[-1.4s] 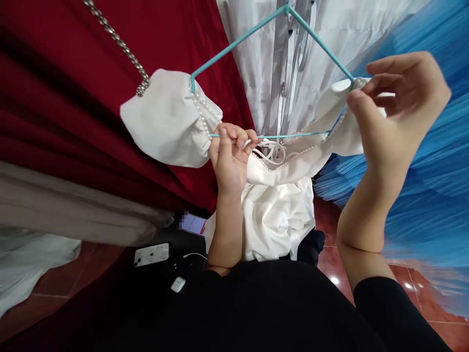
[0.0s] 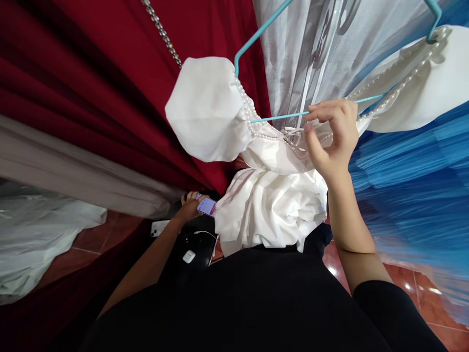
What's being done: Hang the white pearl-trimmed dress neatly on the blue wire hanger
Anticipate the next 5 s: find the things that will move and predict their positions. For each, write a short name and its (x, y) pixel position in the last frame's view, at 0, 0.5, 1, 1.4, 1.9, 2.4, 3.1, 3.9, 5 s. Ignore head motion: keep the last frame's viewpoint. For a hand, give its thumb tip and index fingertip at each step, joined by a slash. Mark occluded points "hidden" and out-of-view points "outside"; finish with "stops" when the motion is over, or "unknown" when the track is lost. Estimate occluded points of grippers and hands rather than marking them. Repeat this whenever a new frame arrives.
white pearl-trimmed dress: (273, 189) (272, 188) (280, 186) (278, 182) (290, 190) (286, 187) (285, 191) (282, 191) (289, 184)
blue wire hanger: (302, 114) (300, 114) (300, 114) (297, 116) (300, 119) (297, 119) (303, 114) (313, 114) (311, 117)
left hand: (200, 213)/(207, 199) (216, 201)/(222, 195) (250, 95)/(225, 54) (184, 99)/(195, 99) (244, 101)/(250, 106) (237, 100)/(244, 105) (245, 116)/(246, 109) (207, 46)/outside (251, 94)/(254, 113)
right hand: (307, 125)/(299, 115) (308, 119)/(302, 118) (302, 116)/(301, 116) (303, 115)/(300, 115) (346, 112)/(364, 91) (451, 91)/(454, 87) (323, 120)/(313, 117) (327, 121)/(323, 126) (468, 108)/outside

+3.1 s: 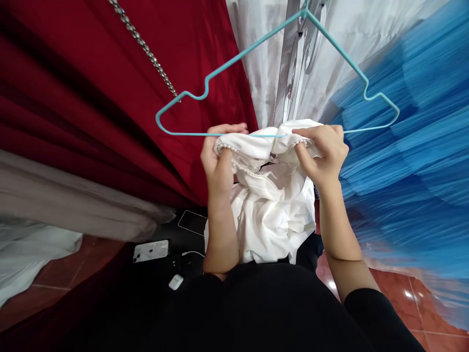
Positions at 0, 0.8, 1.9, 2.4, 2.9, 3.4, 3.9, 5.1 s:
white pearl-trimmed dress: (271, 203) (267, 204) (277, 196) (276, 195) (280, 199) (275, 204) (271, 197) (276, 205)
left hand: (231, 138)/(231, 132) (196, 84)/(190, 51) (235, 121)/(239, 136) (232, 120)/(237, 135) (237, 122)/(241, 136) (283, 161)/(290, 160) (216, 107)/(212, 96) (236, 126)/(242, 135)
right hand: (299, 139)/(291, 136) (303, 140)/(300, 144) (411, 128)/(450, 119) (404, 120)/(422, 108) (364, 113)/(360, 120) (295, 142)/(283, 135) (298, 143)/(286, 137) (346, 119)/(357, 87)

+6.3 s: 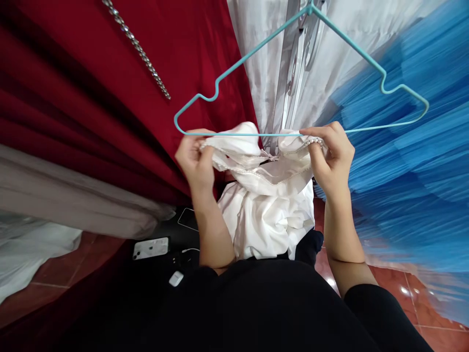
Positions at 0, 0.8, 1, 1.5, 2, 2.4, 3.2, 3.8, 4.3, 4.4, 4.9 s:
white pearl-trimmed dress: (267, 200) (267, 199) (266, 200) (275, 198) (277, 192) (278, 193) (269, 193) (266, 190) (272, 198) stops
blue wire hanger: (293, 135) (290, 132) (291, 130) (292, 127) (287, 136) (286, 133) (278, 126) (275, 125) (272, 130) stops
left hand: (214, 141)/(213, 132) (193, 76)/(205, 56) (229, 80)/(224, 60) (252, 120)/(260, 123) (241, 122)/(241, 136) (239, 122)/(241, 135) (226, 131)/(242, 140) (160, 103)/(160, 84) (232, 128)/(239, 125) (233, 127)/(240, 126) (221, 119)/(225, 120)
right hand: (314, 142)/(301, 134) (307, 138)/(295, 131) (309, 138)/(297, 129) (312, 136)/(297, 126) (409, 129)/(428, 128) (393, 82)/(407, 58) (296, 133)/(281, 127) (296, 136)/(281, 127) (294, 140)/(280, 132) (312, 135)/(305, 124) (386, 87)/(376, 86)

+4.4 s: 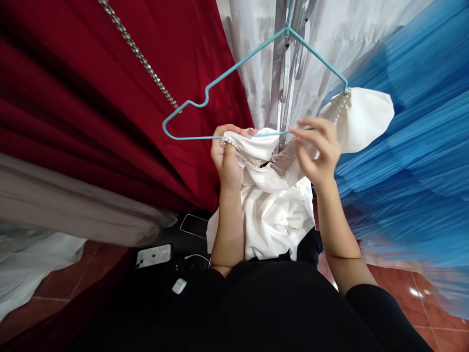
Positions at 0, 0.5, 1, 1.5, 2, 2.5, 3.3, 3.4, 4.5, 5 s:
blue wire hanger: (268, 135) (268, 135) (278, 135) (277, 141) (278, 133) (280, 134) (278, 135) (278, 136) (276, 139) (272, 132)
left hand: (231, 134)/(237, 132) (219, 127)/(223, 128) (230, 126)/(233, 129) (218, 149)/(210, 140) (168, 112)/(164, 97) (174, 128)/(175, 118) (255, 139)/(265, 139) (246, 131)/(257, 128) (229, 123)/(232, 132) (236, 120)/(239, 124)
right hand: (305, 138)/(298, 128) (371, 91)/(362, 91) (311, 158)/(319, 145) (290, 142)/(285, 139) (291, 138)/(285, 135) (290, 137)/(286, 135) (290, 137)/(287, 136) (289, 138)/(286, 136) (362, 97)/(368, 96) (279, 139)/(275, 134)

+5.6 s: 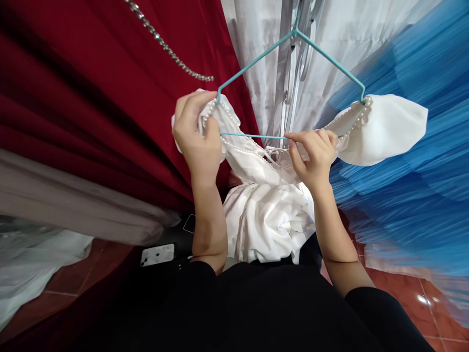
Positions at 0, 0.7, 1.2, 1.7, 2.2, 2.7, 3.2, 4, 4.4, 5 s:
white pearl-trimmed dress: (268, 198) (269, 202) (274, 201) (270, 199) (274, 204) (269, 206) (265, 205) (276, 205) (278, 202) (276, 199)
blue wire hanger: (280, 138) (268, 138) (272, 141) (270, 140) (285, 142) (287, 142) (290, 141) (287, 140) (287, 145) (284, 144)
left hand: (212, 114)/(213, 94) (240, 139)/(243, 131) (234, 134)/(242, 138) (226, 130)/(235, 134) (239, 131)/(245, 134) (230, 152)/(225, 143) (152, 105)/(142, 106) (240, 134)/(250, 143) (236, 133)/(237, 152) (233, 132)/(233, 150)
right hand: (292, 140)/(284, 138) (286, 141)/(273, 137) (337, 123)/(349, 97) (370, 120)/(365, 125) (314, 170)/(319, 152) (301, 144)/(299, 142) (301, 145)/(298, 142) (306, 148)/(297, 144) (381, 156)/(398, 149) (408, 110)/(404, 100)

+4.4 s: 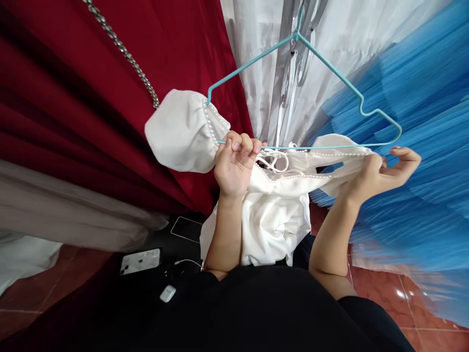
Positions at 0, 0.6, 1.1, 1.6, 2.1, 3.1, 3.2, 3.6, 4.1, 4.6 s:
white pearl-trimmed dress: (273, 203) (271, 201) (273, 203) (264, 202) (264, 200) (267, 207) (269, 207) stops
blue wire hanger: (284, 148) (282, 147) (282, 145) (272, 139) (275, 137) (263, 138) (267, 141) (272, 141) (272, 144) (275, 143)
left hand: (234, 134)/(233, 153) (230, 133)/(229, 150) (232, 133)/(232, 150) (234, 143)/(243, 145) (190, 104)/(202, 95) (251, 139)/(244, 129) (254, 139)/(250, 133) (241, 131)/(241, 132) (238, 129)/(236, 130) (242, 132)/(242, 133)
right hand: (370, 161)/(386, 155) (395, 120)/(394, 111) (340, 118)/(346, 93) (282, 144)/(272, 139) (289, 144)/(278, 138) (283, 148)/(267, 142) (284, 150)/(268, 145) (325, 124)/(340, 104) (360, 111)/(354, 108) (343, 154)/(342, 154)

